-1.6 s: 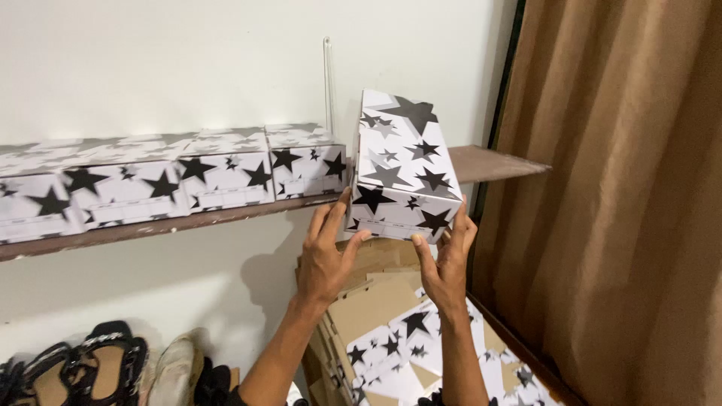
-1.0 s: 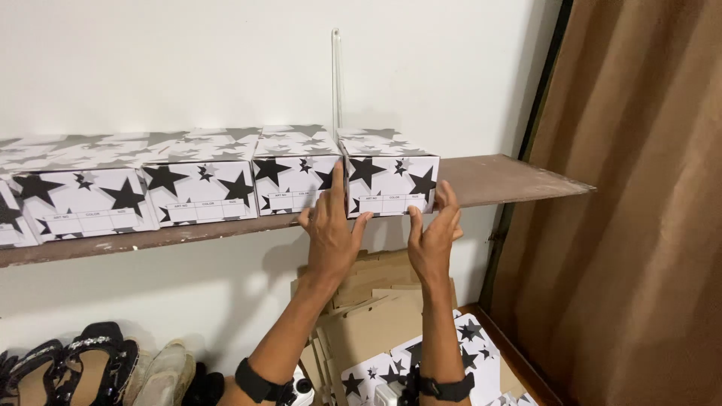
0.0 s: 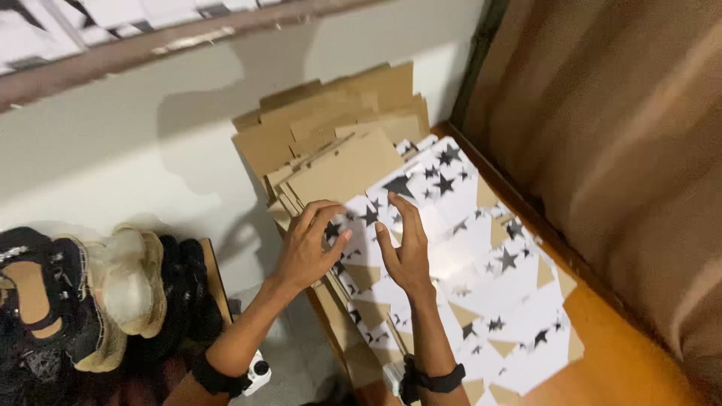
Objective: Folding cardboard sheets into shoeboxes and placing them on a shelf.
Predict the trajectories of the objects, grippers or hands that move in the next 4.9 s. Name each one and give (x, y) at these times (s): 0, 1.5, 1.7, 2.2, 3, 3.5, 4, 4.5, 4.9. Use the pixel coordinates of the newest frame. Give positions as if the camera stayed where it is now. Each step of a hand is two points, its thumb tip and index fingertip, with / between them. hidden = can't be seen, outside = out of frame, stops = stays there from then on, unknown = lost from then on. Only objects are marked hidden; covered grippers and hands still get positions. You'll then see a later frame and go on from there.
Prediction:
star-patterned folding cardboard shoebox: (395, 201) (413, 227) (398, 243) (440, 335) outside outside outside outside outside
left hand: (348, 235)/(341, 209) (395, 326)/(395, 304) (419, 340)/(409, 301) (439, 405)/outside outside outside outside outside outside
right hand: (379, 224)/(391, 197) (415, 319)/(414, 317) (411, 339)/(409, 340) outside outside outside outside outside outside

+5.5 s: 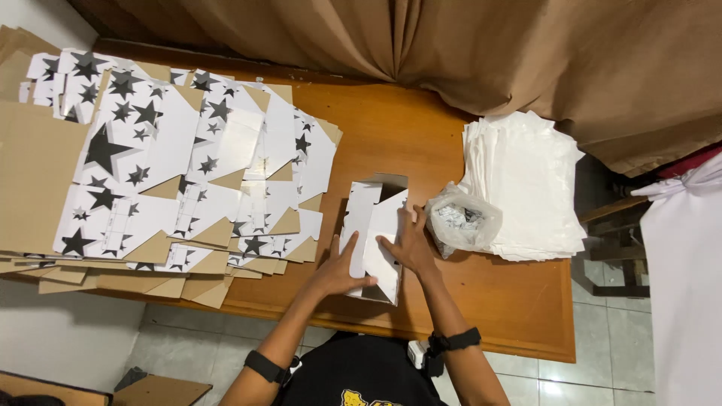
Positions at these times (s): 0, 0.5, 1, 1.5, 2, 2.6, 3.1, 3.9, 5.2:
star-patterned folding cardboard shoebox: (373, 239) (376, 239) (374, 230) (369, 238) (371, 242) (374, 244) (371, 247) (354, 271) (366, 263)
left hand: (374, 286)/(354, 233) (373, 272)/(354, 225) (378, 267)/(353, 222) (371, 254)/(349, 215) (370, 257)/(351, 216) (371, 263)/(356, 218) (365, 264)/(356, 217) (359, 274)/(360, 236) (378, 288)/(354, 225)
right hand: (379, 239)/(402, 208) (389, 249)/(409, 220) (386, 258)/(405, 226) (390, 259)/(402, 235) (384, 278)/(391, 273) (379, 274)/(387, 268) (376, 274)/(383, 263) (392, 272)/(389, 252) (398, 261)/(421, 235)

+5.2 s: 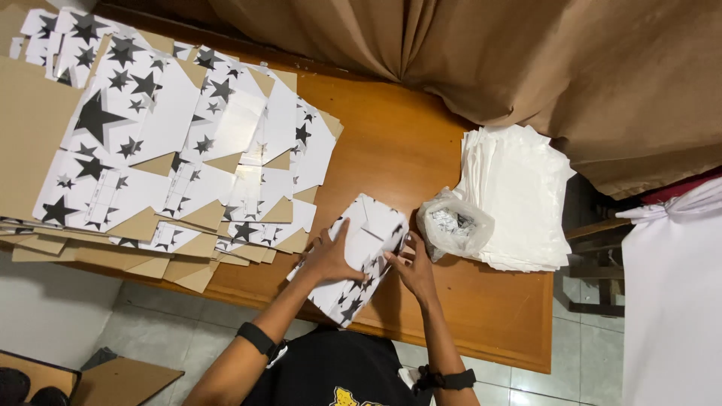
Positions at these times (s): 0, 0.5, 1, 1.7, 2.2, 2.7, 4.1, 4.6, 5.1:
star-patterned folding cardboard shoebox: (354, 257) (354, 206) (370, 214) (368, 214) (366, 223) (365, 225) (355, 251) (359, 246) (362, 246)
left hand: (365, 282)/(345, 219) (369, 228)/(308, 204) (328, 211)/(317, 214) (331, 245)/(310, 214) (319, 230)/(309, 207) (334, 236)/(309, 193) (350, 261)/(329, 204) (351, 241)/(329, 210) (339, 224)/(306, 198)
right hand: (386, 256)/(411, 233) (377, 261)/(411, 235) (391, 270)/(427, 226) (405, 270)/(419, 245) (393, 285)/(434, 236) (397, 293)/(409, 241) (385, 266)/(408, 251) (388, 265)/(416, 226) (394, 248)/(427, 234)

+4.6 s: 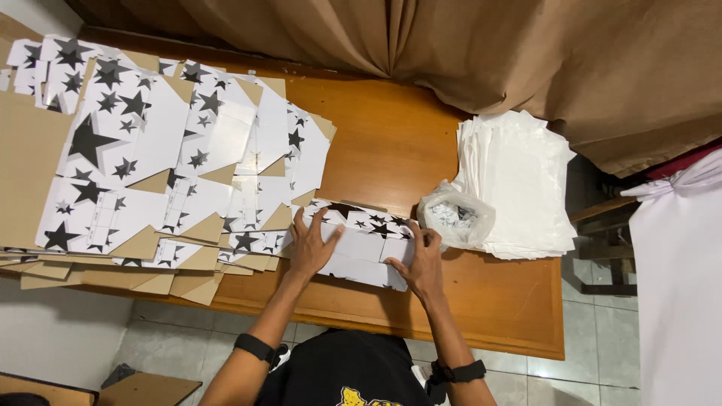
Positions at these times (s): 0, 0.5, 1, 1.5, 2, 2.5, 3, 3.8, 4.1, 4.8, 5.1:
star-patterned folding cardboard shoebox: (355, 245) (358, 245) (361, 227) (361, 216) (365, 221) stops
white tissue paper sheet: hidden hidden hidden hidden hidden hidden (515, 195) (515, 195) (515, 195) (532, 205) (542, 216)
left hand: (347, 240)/(323, 210) (334, 224)/(300, 200) (333, 232)/(300, 209) (328, 254)/(298, 229) (330, 264)/(305, 236) (321, 261)/(306, 235) (404, 256)/(392, 225) (544, 250)/(529, 225) (512, 263)/(508, 239) (522, 258)/(527, 240) (547, 238)/(537, 225)
right hand: (385, 261)/(411, 221) (390, 244)/(423, 228) (401, 242)/(423, 238) (395, 258)/(422, 247) (396, 270)/(422, 238) (393, 266)/(413, 237) (446, 268)/(466, 244) (537, 253)/(543, 236) (521, 264)/(530, 236) (547, 256)/(549, 254) (564, 251)/(565, 248)

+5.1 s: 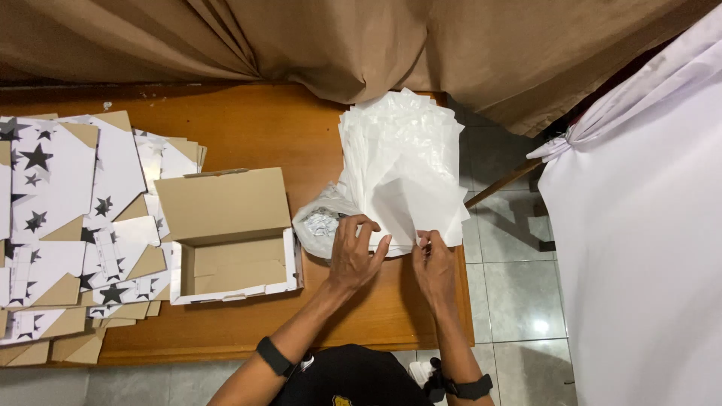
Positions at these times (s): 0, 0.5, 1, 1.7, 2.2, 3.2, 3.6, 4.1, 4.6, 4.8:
white tissue paper sheet: (420, 203) (318, 235) (256, 256) (249, 273) (242, 272) (264, 271) (264, 274) (251, 268) stops
left hand: (387, 238)/(376, 226) (267, 256)/(278, 255) (178, 267)/(179, 266) (179, 286)/(181, 284) (182, 285)/(177, 281) (235, 289)/(238, 254) (230, 290)/(240, 253) (236, 272)/(245, 257) (334, 237)/(335, 227) (346, 231)/(347, 219)
right hand: (417, 245)/(419, 241) (246, 304)/(258, 277) (289, 267)/(311, 245) (308, 256)/(316, 255) (297, 254)/(312, 239) (296, 269)/(280, 246) (296, 264)/(282, 247) (271, 271)/(267, 253) (353, 229)/(348, 222) (359, 226)/(354, 216)

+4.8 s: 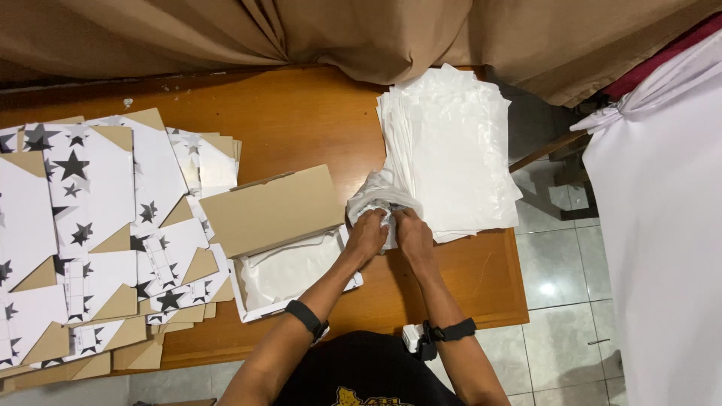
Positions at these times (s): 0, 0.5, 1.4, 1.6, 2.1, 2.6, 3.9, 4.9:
star-patterned folding cardboard shoebox: (284, 242) (284, 242) (284, 242) (268, 249) (283, 248) (282, 283) stops
small silica gel packet: hidden (391, 215) (295, 263) (287, 265) (287, 265) hidden hidden hidden
left hand: (386, 226)/(386, 214) (386, 226)/(384, 223) (269, 269)/(265, 267) (230, 257)/(227, 253) (228, 241)/(222, 226) (227, 259)/(222, 256) (286, 315)/(287, 275) (285, 307)/(294, 287)
right hand: (401, 221)/(394, 211) (397, 226)/(394, 217) (296, 269)/(290, 263) (316, 243)/(316, 231) (334, 216)/(336, 194) (345, 238)/(345, 243) (309, 307)/(301, 270) (304, 316)/(292, 305)

